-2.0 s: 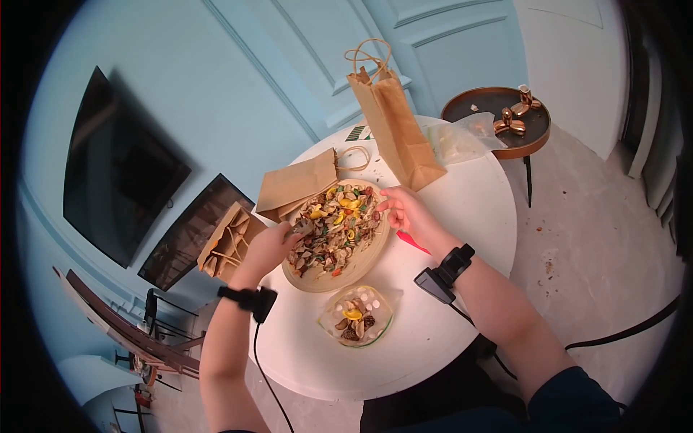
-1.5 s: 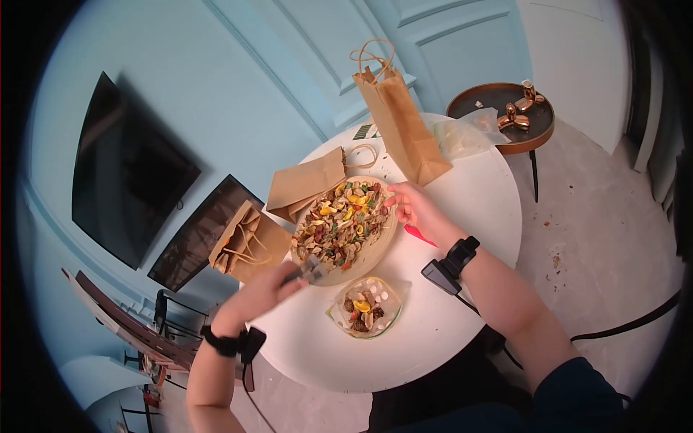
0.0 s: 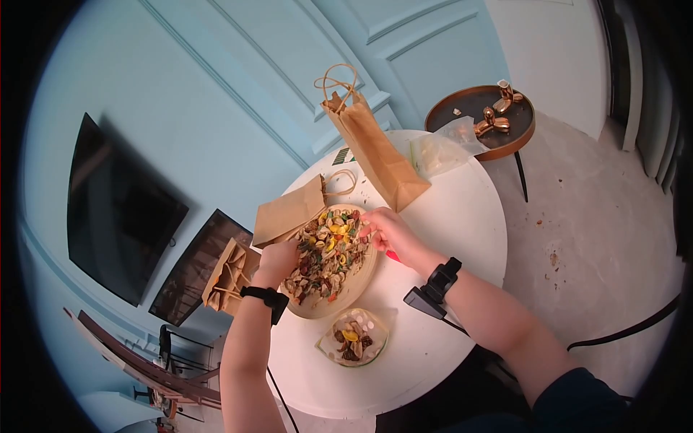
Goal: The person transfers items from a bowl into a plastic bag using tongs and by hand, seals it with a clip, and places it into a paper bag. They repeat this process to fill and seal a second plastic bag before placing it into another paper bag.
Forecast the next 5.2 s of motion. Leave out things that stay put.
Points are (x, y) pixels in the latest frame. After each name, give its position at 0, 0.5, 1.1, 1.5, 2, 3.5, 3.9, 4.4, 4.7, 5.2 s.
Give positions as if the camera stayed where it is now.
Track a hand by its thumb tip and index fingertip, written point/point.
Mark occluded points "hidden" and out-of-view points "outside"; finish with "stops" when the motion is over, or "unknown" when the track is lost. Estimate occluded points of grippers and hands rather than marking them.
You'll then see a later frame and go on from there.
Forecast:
metal tongs: (299, 254) (292, 260) (302, 258) (297, 338) (279, 272) (299, 277) (312, 270) (301, 317) (300, 332) (309, 279)
left hand: (299, 254)/(291, 251) (297, 260)/(286, 253) (302, 255)/(292, 251) (303, 346)/(296, 328) (281, 286)/(269, 274) (307, 285)/(294, 274) (314, 276)/(305, 272) (303, 323)/(296, 318) (310, 340)/(298, 326) (316, 286)/(302, 281)

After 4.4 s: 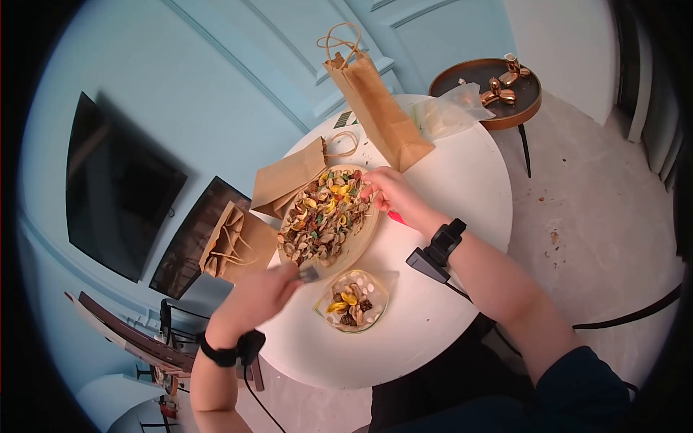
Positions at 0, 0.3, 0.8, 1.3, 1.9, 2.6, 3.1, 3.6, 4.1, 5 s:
metal tongs: (299, 278) (298, 295) (308, 241) (293, 243) (294, 265) (303, 247) (307, 298) (298, 243) (311, 243) (298, 248)
left hand: (301, 285)/(293, 279) (308, 303)/(295, 289) (315, 248)/(301, 243) (293, 251)/(284, 250) (305, 275)/(290, 265) (304, 252)/(292, 251) (313, 305)/(303, 298) (304, 250)/(289, 246) (315, 248)/(302, 248) (308, 253)/(294, 245)

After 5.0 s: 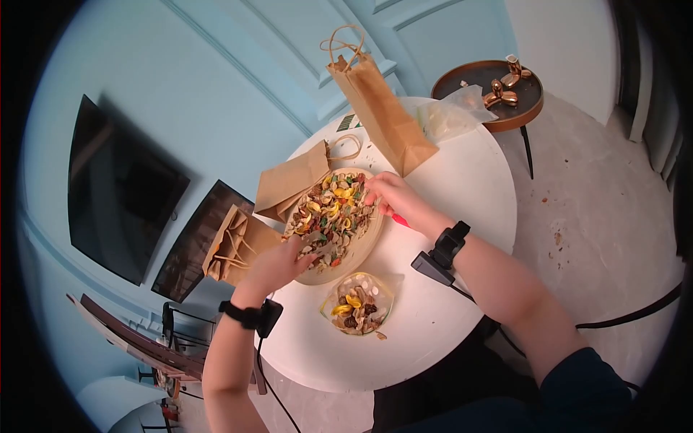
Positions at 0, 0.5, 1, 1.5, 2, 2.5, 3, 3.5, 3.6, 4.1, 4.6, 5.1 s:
round wooden plate of dried mix: (334, 225) (334, 225) (335, 226) (333, 226) (330, 229) (307, 246) stops
metal tongs: (302, 251) (316, 242) (297, 246) (301, 296) (289, 326) (281, 337) (286, 333) (273, 338) (268, 344) (243, 380) stops
clear zip bag with orange dots: (361, 304) (361, 304) (361, 304) (361, 304) (361, 304) (361, 304) (361, 304) (361, 304) (361, 304) (353, 300) (360, 300) (315, 292)
left hand: (313, 256)/(298, 249) (323, 244)/(310, 244) (301, 250)/(294, 251) (312, 309)/(302, 293) (303, 335)/(288, 325) (295, 331)/(288, 334) (305, 324)/(292, 324) (295, 324)/(279, 321) (288, 326)/(276, 314) (315, 328)/(318, 309) (318, 340)/(321, 324) (267, 341)/(263, 336)
right hand: (369, 183)/(368, 189) (367, 184)/(367, 191) (366, 185)/(367, 190) (368, 185)/(368, 191) (369, 183)/(366, 186) (345, 301)/(348, 303) (382, 344)/(385, 338) (371, 349)/(371, 343) (369, 351)/(367, 344) (350, 348)/(351, 341) (381, 334)/(369, 326) (337, 319)/(328, 314)

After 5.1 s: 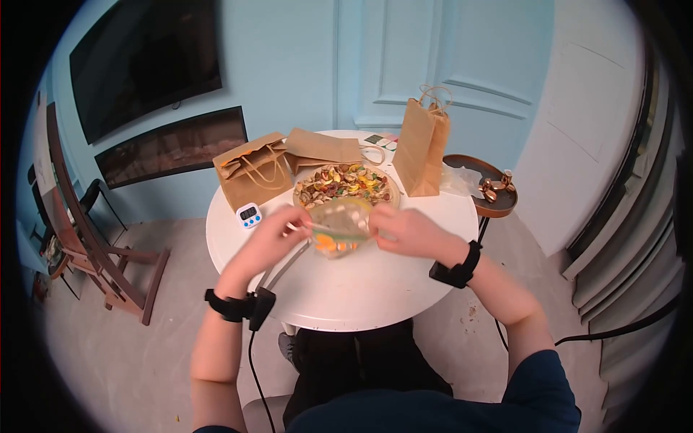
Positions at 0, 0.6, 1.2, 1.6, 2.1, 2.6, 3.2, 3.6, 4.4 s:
metal tongs: (280, 263) (280, 263) (280, 263) (280, 263) (280, 263) (280, 263) (280, 263) (289, 246) (417, 153)
clear zip bag with orange dots: (340, 227) (350, 235) (354, 261) (362, 278) (369, 271) (371, 261) (355, 254) (363, 254) (381, 246)
left hand: (310, 237)/(308, 232) (303, 206)/(299, 205) (312, 272)/(319, 267) (330, 301)/(339, 298) (345, 291)/(354, 289) (372, 285)/(361, 266) (311, 253)/(304, 239) (287, 265)/(283, 261) (363, 233)/(371, 214)
right hand: (381, 241)/(379, 234) (395, 204)/(398, 200) (396, 257)/(398, 249) (387, 279)/(391, 269) (382, 294)/(365, 270) (371, 271)/(367, 261) (364, 246)/(357, 247) (378, 247)/(370, 244) (403, 182)/(402, 163)

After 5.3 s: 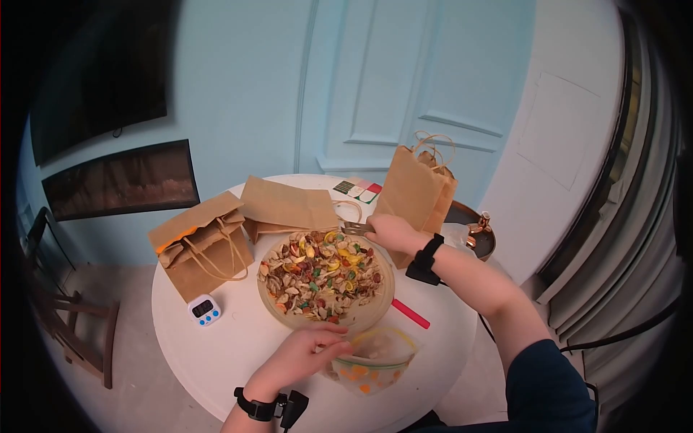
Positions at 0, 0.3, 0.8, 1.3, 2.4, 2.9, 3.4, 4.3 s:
metal tongs: (365, 228) (359, 231) (362, 225) (428, 339) (349, 232) (409, 294) (394, 265) (350, 232)
left hand: (344, 352)/(353, 348) (346, 354)/(357, 348) (340, 356)/(359, 341) (339, 356)/(361, 335) (346, 362)/(367, 340) stops
right hand: (368, 236)/(373, 228) (362, 238)/(370, 234) (371, 231)/(375, 227) (438, 341)/(431, 330) (354, 240)/(357, 230) (416, 303)/(409, 283) (395, 281)/(392, 259) (355, 241)/(357, 228)

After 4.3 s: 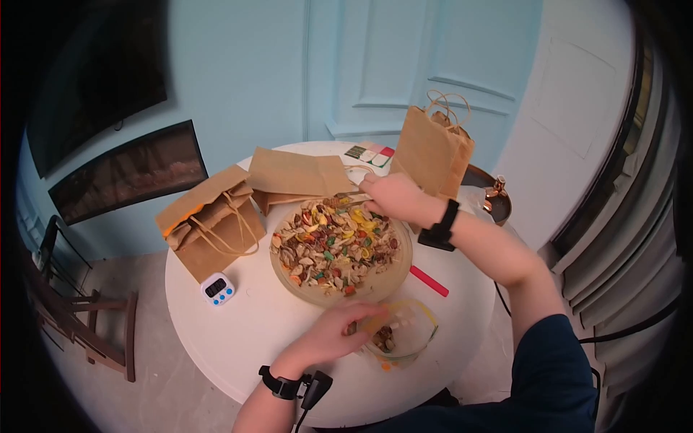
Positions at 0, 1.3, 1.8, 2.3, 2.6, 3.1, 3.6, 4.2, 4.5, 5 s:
metal tongs: (363, 196) (386, 208) (388, 206) (448, 321) (403, 220) (378, 206) (434, 263) (450, 252) (432, 252) (421, 250)
left hand: (366, 333)/(386, 308) (371, 335)/(386, 311) (369, 334)/(385, 310) (370, 335)/(387, 311) (371, 335)/(387, 310) (373, 333)/(385, 310) (367, 335)/(386, 309) (345, 319)/(358, 301) (283, 292)/(281, 290) (293, 281)/(295, 273)
right hand: (370, 206)/(371, 192) (390, 216)/(396, 206) (397, 213)/(400, 205) (460, 324)/(452, 308) (417, 233)/(418, 217) (385, 210)/(390, 202) (445, 273)/(438, 259) (452, 264)/(461, 251) (439, 267)/(447, 255) (418, 253)/(419, 255)

